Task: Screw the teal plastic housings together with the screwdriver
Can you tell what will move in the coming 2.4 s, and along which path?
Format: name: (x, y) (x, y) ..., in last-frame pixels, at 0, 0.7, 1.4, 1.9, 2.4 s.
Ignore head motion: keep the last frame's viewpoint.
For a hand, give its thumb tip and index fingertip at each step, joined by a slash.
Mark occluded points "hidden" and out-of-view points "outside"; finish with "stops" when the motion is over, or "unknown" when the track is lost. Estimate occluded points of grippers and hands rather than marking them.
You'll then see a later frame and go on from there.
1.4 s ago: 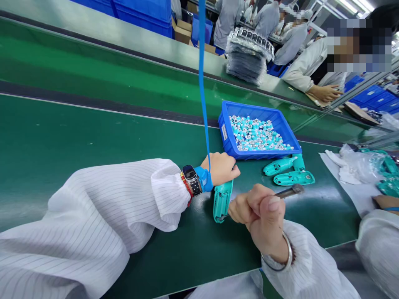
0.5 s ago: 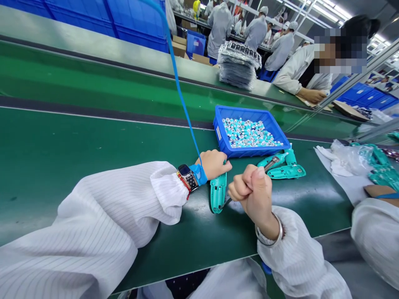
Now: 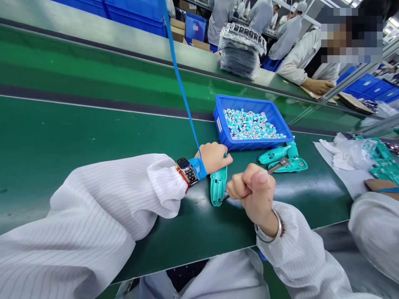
metal screwdriver: (256, 179) (255, 185) (241, 165) (247, 129) (250, 113)
teal plastic housing: (218, 181) (217, 181) (210, 177) (214, 168) (204, 163)
left hand: (229, 156)/(222, 159) (230, 155)/(223, 159) (229, 152)/(222, 156) (227, 151)/(221, 150) (218, 142)/(220, 152)
right hand: (261, 171)/(251, 193) (265, 175)/(251, 197) (232, 157)/(224, 173) (229, 121)/(232, 118) (240, 113)/(241, 113)

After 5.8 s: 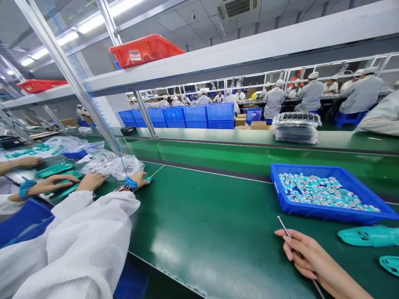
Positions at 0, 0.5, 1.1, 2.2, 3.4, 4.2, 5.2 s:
metal screwdriver: (301, 258) (301, 262) (315, 214) (307, 217) (322, 223) (339, 263) (315, 240)
teal plastic housing: (167, 188) (194, 196) (283, 232) (279, 233) (276, 234) (274, 233) (274, 227)
right hand: (280, 235)/(277, 235) (280, 227)/(279, 228) (334, 198)/(320, 216) (308, 204)/(310, 228) (332, 207)/(333, 237) (364, 252)/(358, 286) (327, 223)/(325, 253)

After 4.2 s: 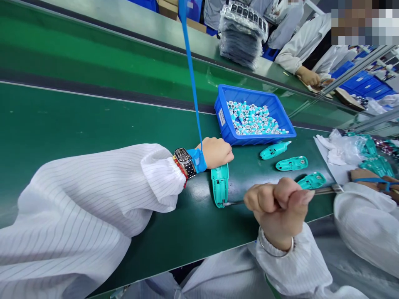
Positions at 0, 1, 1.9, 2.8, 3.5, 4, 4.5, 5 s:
metal screwdriver: (281, 196) (261, 179) hidden (254, 154) (250, 160) (252, 162) (241, 162) (302, 204)
teal plastic housing: (219, 181) (220, 173) (206, 160) (198, 166) (210, 163) (218, 168) (225, 189) (278, 191)
small teal and white part: hidden hidden hidden (232, 149) (232, 157) (237, 160) hidden hidden
left hand: (230, 152)/(222, 158) (231, 154)/(225, 156) (221, 140)/(213, 145) (229, 150)/(215, 169) (236, 154)/(218, 178) (244, 159)/(230, 175) (239, 153)/(231, 154) (236, 156)/(231, 157)
right hand: (315, 187)/(288, 208) (280, 161)/(265, 186) (230, 112)/(233, 108) (236, 148)/(235, 152) (234, 148)/(234, 157) (238, 151)/(237, 158) (233, 167)/(231, 157) (301, 182)/(298, 182)

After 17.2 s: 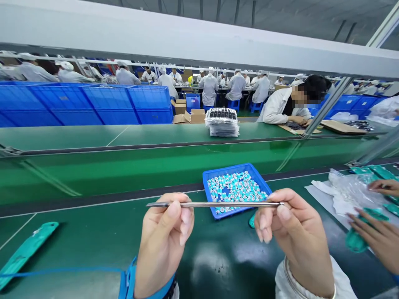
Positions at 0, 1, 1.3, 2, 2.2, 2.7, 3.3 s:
metal screwdriver: (215, 204) (225, 208) (228, 209) (230, 212) (236, 212) stops
left hand: (180, 202)/(187, 200) (196, 210)/(197, 204) (198, 209)/(199, 205) (200, 212)/(201, 212) (206, 215)/(206, 210) (210, 219)/(208, 213) (209, 221)/(209, 211)
right hand: (281, 209)/(273, 201) (291, 197)/(282, 220) (293, 194)/(288, 224) (294, 195)/(288, 226) (293, 193)/(291, 224) (294, 193)/(290, 220) (293, 193)/(288, 215)

